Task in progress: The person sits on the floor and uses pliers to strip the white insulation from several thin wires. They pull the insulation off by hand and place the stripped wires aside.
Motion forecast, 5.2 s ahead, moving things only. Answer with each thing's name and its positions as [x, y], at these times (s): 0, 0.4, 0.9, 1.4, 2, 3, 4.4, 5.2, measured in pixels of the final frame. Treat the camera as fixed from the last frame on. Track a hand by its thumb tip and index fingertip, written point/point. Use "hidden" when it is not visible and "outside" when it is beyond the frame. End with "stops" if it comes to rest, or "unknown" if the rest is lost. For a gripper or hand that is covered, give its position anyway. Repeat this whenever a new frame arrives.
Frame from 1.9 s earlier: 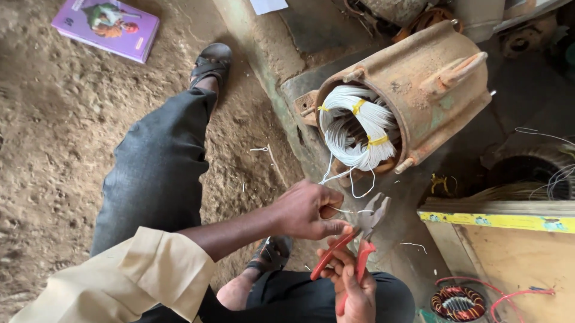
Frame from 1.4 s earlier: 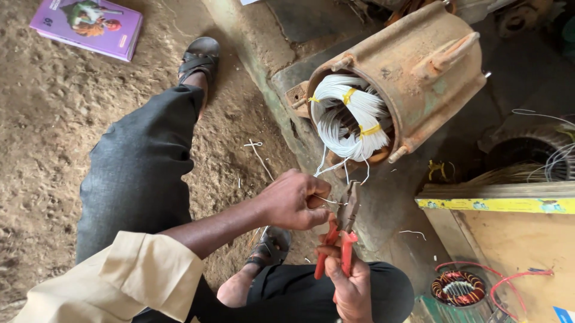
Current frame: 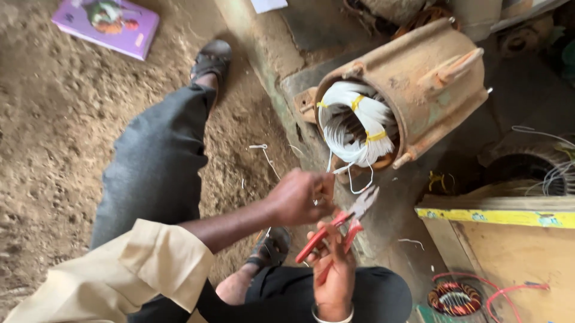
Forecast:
red-handled pliers: [346, 222] [359, 224] [357, 225] [370, 236] [332, 228] [334, 225] [355, 272] [347, 274]
thin white lead wires: [317, 199] [316, 184] [317, 176] [353, 210] [332, 195] [333, 199] [355, 226] [352, 223]
left hand: [329, 213]/[321, 203] [312, 172]/[305, 152] [314, 182]/[317, 166] [351, 214]/[355, 213] [330, 192]/[333, 195] [316, 198]/[326, 201] [350, 228]/[348, 221] [344, 236]/[346, 226]
right hand: [338, 238]/[329, 226] [353, 238]/[341, 226] [344, 242]/[336, 228] [349, 252]/[347, 237] [316, 252]/[318, 234] [317, 250]/[321, 236] [360, 315]/[334, 300] [338, 309]/[327, 300]

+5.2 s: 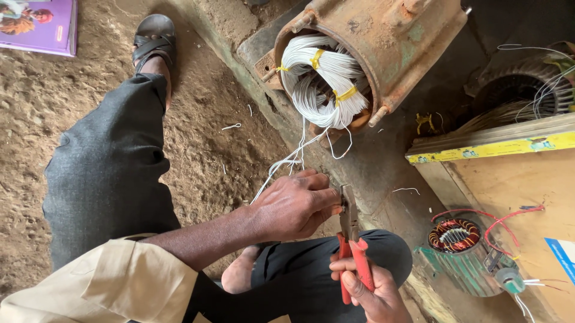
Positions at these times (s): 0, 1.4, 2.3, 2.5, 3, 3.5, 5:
red-handled pliers: [350, 240] [355, 245] [338, 246] [335, 241] [351, 249] [353, 227] [343, 206]
thin white lead wires: [340, 197] [340, 207] [328, 209] [335, 210] [335, 206] [334, 183] [331, 185]
left hand: [335, 213]/[334, 202] [325, 210]/[326, 206] [342, 239]/[316, 223] [329, 216]/[314, 214] [326, 224]/[309, 214] [323, 176]/[333, 173] [324, 195]/[321, 199]
right hand: [348, 276]/[337, 269] [363, 288]/[338, 264] [338, 278]/[320, 267] [340, 260]/[323, 248] [356, 291]/[334, 276] [335, 253]/[332, 245] [331, 217]/[344, 197]

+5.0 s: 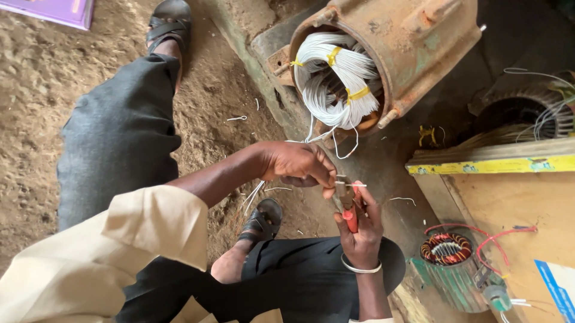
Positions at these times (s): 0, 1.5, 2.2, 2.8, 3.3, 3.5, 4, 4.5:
red-handled pliers: [347, 206] [336, 213] [339, 227] [330, 212] [384, 173] [370, 175] [378, 163] [378, 163]
thin white lead wires: [340, 183] [330, 191] [330, 190] [329, 196] [301, 144] [299, 147] [315, 186] [325, 155]
left hand: [332, 192]/[328, 196] [325, 186]/[319, 186] [318, 207]/[303, 189] [327, 191]/[326, 195] [316, 157]/[320, 133] [302, 164]/[307, 129] [306, 183]/[324, 180] [326, 158]/[333, 160]
right hand: [334, 215]/[348, 197] [337, 226]/[316, 218] [334, 262]/[319, 251] [335, 230]/[315, 225] [371, 165]/[374, 168] [373, 165]/[374, 168] [296, 186]/[298, 179] [313, 160]/[318, 150]

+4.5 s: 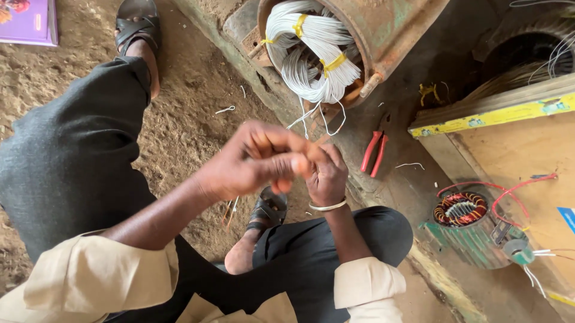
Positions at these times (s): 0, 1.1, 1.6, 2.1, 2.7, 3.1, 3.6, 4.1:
thin white lead wires: [311, 153] [345, 187] [341, 177] [333, 186] [328, 187] [327, 183] [321, 174] [326, 180]
left hand: [304, 163]/[315, 161] [322, 191]/[331, 185] [302, 164]/[301, 163] [324, 193]/[332, 181] [320, 189]/[325, 183] [311, 185]/[328, 182] [304, 173]/[322, 167] [318, 175]/[320, 169]
right hand: [303, 157]/[307, 145] [386, 191]/[389, 184] [413, 191]/[415, 184] [373, 187]/[371, 178] [332, 191]/[348, 178] [344, 190]/[345, 181] [352, 186]/[343, 173] [342, 191]/[346, 173]

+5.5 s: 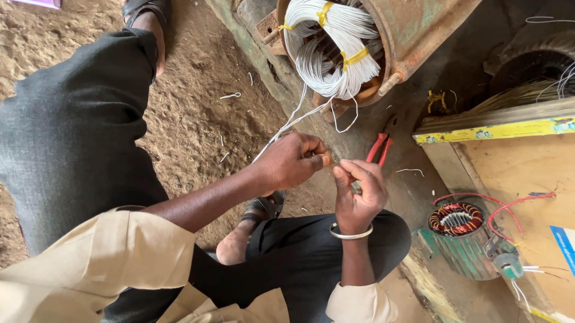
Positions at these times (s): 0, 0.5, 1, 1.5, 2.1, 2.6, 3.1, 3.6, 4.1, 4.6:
thin white lead wires: [333, 162] [339, 169] [330, 163] [319, 137] [283, 146] [292, 122] [301, 126] [311, 140] [310, 135] [318, 137]
white lead wires with copper tips: [289, 127] [289, 127] [289, 127] [289, 127] [363, 170] [328, 187] [316, 147] [331, 138] [325, 147] [332, 147]
left hand: [328, 163]/[326, 161] [325, 166]/[329, 159] [321, 156]/[317, 156] [327, 138]/[333, 144] [307, 221]/[309, 203] [308, 100]/[306, 102] [313, 134]/[312, 138] [323, 146]/[327, 149] [323, 141]/[315, 147] [323, 136]/[324, 138]
right hand: [333, 170]/[344, 162] [338, 173]/[351, 177] [336, 182]/[342, 164] [313, 158]/[318, 144] [356, 171]/[355, 163] [321, 261]/[324, 240] [332, 212]/[312, 207] [332, 162]/[331, 158] [326, 166]/[324, 154] [336, 159]/[334, 144]

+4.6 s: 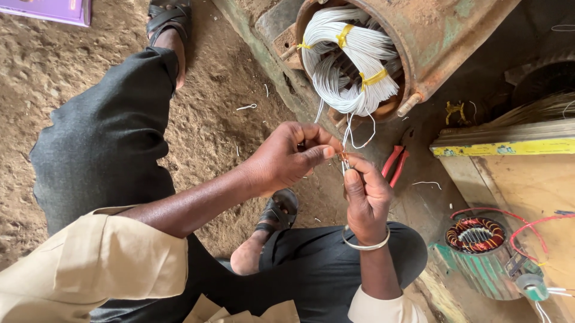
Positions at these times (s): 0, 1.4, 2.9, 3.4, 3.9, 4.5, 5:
thin white lead wires: [331, 153] [333, 158] [340, 161] [339, 159] [337, 161] [336, 157] [338, 154]
white lead wires with copper tips: [345, 164] [344, 167] [358, 161] [349, 165] stops
left hand: [336, 152]/[337, 153] [340, 147]/[329, 161] [335, 164]/[347, 158] [339, 158]/[340, 157] [345, 150]/[333, 159] [345, 156]/[345, 149] [336, 150]/[344, 143]
right hand: [349, 174]/[346, 158] [349, 173]/[341, 164] [361, 171]/[355, 161] [354, 172]/[350, 160] stops

